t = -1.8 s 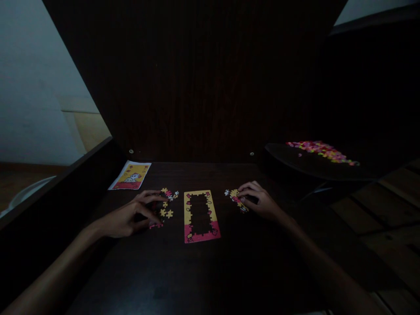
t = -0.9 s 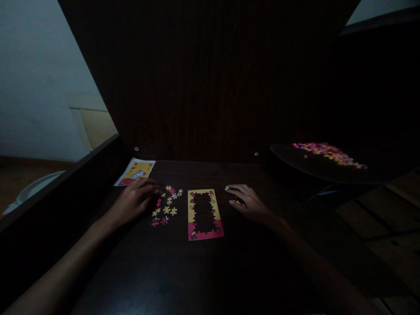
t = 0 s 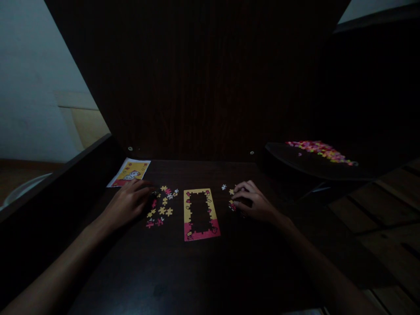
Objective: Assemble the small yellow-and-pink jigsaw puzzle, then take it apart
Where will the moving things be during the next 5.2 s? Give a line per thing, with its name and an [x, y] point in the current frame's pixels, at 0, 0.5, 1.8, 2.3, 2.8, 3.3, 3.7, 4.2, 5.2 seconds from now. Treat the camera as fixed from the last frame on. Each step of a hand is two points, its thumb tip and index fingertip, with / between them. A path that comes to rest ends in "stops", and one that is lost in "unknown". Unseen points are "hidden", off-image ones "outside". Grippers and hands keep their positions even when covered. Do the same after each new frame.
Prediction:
right hand: [234, 202]/[231, 201] [235, 203]/[230, 200] [239, 202]/[236, 203] [239, 202]/[237, 199] [245, 202]/[243, 201] [234, 191]/[229, 192] [238, 193]/[229, 190] [246, 189]/[239, 188] [237, 204]/[240, 206]

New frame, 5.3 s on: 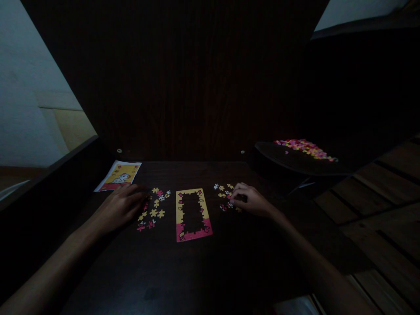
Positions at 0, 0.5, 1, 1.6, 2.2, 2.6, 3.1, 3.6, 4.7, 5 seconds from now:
pink puzzle piece: [159, 193] [159, 193] [159, 193] [159, 193] [159, 193] [159, 193] [159, 193] [178, 201] [189, 221] [189, 223]
left hand: [143, 200]/[149, 198] [139, 190]/[143, 185] [133, 194]/[142, 181] [134, 191]/[140, 182] [156, 195]/[163, 190] [157, 194]/[160, 191] [159, 192]/[159, 191] [175, 202]/[177, 199] [189, 215]/[188, 215] [190, 217]/[188, 211]
right hand: [229, 201]/[231, 202] [239, 184]/[232, 183] [237, 182]/[230, 182] [235, 187]/[228, 188] [237, 186]/[230, 189] [236, 186]/[229, 190] [233, 188]/[227, 191] [214, 203]/[207, 204] [191, 224]/[190, 222] [193, 224]/[188, 217]

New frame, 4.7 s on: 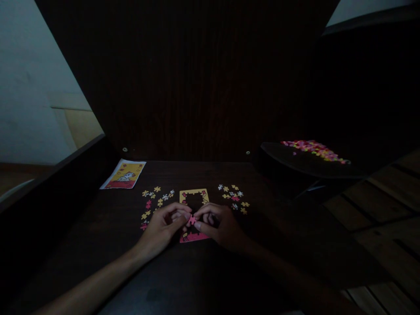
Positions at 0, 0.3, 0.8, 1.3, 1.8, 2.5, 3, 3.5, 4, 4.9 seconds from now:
pink puzzle piece: [193, 220] [193, 223] [194, 227] [197, 230] [198, 230] [197, 232] [197, 231] hidden hidden [197, 228]
left hand: [193, 215]/[192, 215] [194, 217]/[192, 211] [195, 219]/[189, 208] [191, 234]/[201, 234] [191, 235]/[201, 235] [194, 238]/[198, 239] [194, 238]/[198, 239] [192, 240]/[201, 242] [192, 240]/[200, 243] [191, 246]/[198, 238]
right hand: [195, 224]/[194, 221] [196, 224]/[192, 217] [197, 230]/[195, 221] [201, 232]/[200, 232] [203, 231]/[200, 232] [201, 238]/[199, 238] [204, 239]/[198, 237] [240, 189]/[236, 195] [247, 196]/[244, 199] unknown

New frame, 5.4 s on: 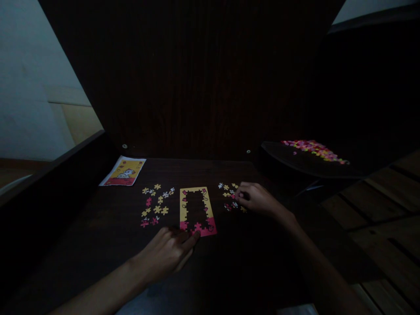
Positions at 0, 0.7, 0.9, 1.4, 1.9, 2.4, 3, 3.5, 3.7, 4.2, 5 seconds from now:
pink puzzle piece: [149, 202] [149, 202] [149, 202] [149, 202] [150, 203] [153, 200] [201, 223] [203, 226] stops
left hand: [191, 243]/[198, 236] [190, 244]/[198, 237] [190, 245]/[199, 236] [147, 200]/[151, 195] [144, 204]/[154, 203] [153, 200]/[151, 203] [199, 222]/[201, 222] [197, 223]/[202, 224] [197, 232]/[204, 232] [195, 235]/[201, 238] [195, 235]/[202, 236]
right hand: [236, 197]/[238, 201] [231, 207]/[226, 207] [232, 207]/[226, 207] [231, 209]/[226, 209] [233, 203]/[225, 203] [229, 199]/[220, 198] [207, 225]/[203, 223] [209, 227]/[206, 227] [211, 227]/[208, 227] [212, 227]/[209, 227] [213, 223]/[212, 225]

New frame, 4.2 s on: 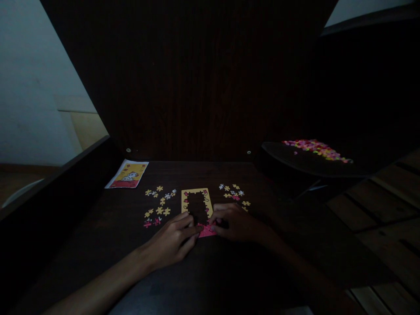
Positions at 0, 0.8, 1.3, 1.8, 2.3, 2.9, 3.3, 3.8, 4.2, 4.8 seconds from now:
pink puzzle piece with dark and white markings: [228, 207] [228, 207] [228, 207] [228, 207] [228, 207] [225, 208] [221, 213] [215, 215] [211, 217] [206, 215]
left hand: [196, 235]/[202, 238] [196, 235]/[203, 236] [197, 235]/[203, 236] [196, 236]/[205, 235] [197, 236]/[204, 237] [176, 219]/[193, 210] [184, 224]/[192, 222] [185, 230]/[193, 229] [187, 233]/[198, 232] [188, 234]/[197, 235]
right hand: [213, 228]/[210, 228] [215, 223]/[213, 226] [213, 223]/[213, 225] [214, 222]/[213, 224] [233, 196]/[231, 198] [227, 211]/[225, 209] [222, 216]/[221, 214] [214, 214]/[212, 213] [211, 214]/[213, 214] [210, 215]/[209, 215]

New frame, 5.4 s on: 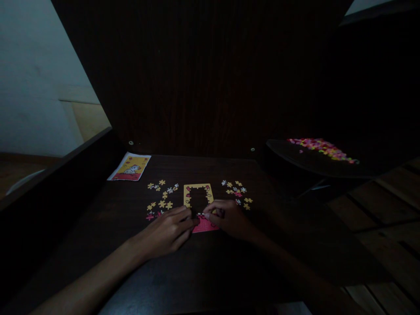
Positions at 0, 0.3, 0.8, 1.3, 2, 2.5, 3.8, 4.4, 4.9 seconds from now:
pink puzzle piece with a white tip: hidden hidden hidden hidden hidden hidden [161, 215] [167, 215] [193, 220]
left hand: [191, 228]/[201, 228] [191, 228]/[201, 227] [191, 228]/[200, 226] [191, 228]/[198, 228] [192, 228]/[202, 224] [194, 229]/[203, 225] [158, 218]/[160, 217] [168, 218]/[164, 220] [193, 224]/[192, 223]
right hand: [207, 216]/[203, 217] [207, 215]/[203, 217] [208, 221]/[203, 221] [207, 224]/[203, 223] [244, 181]/[241, 182] [240, 189]/[237, 190] [228, 196]/[224, 198] [223, 200]/[219, 202] [205, 227]/[199, 219]

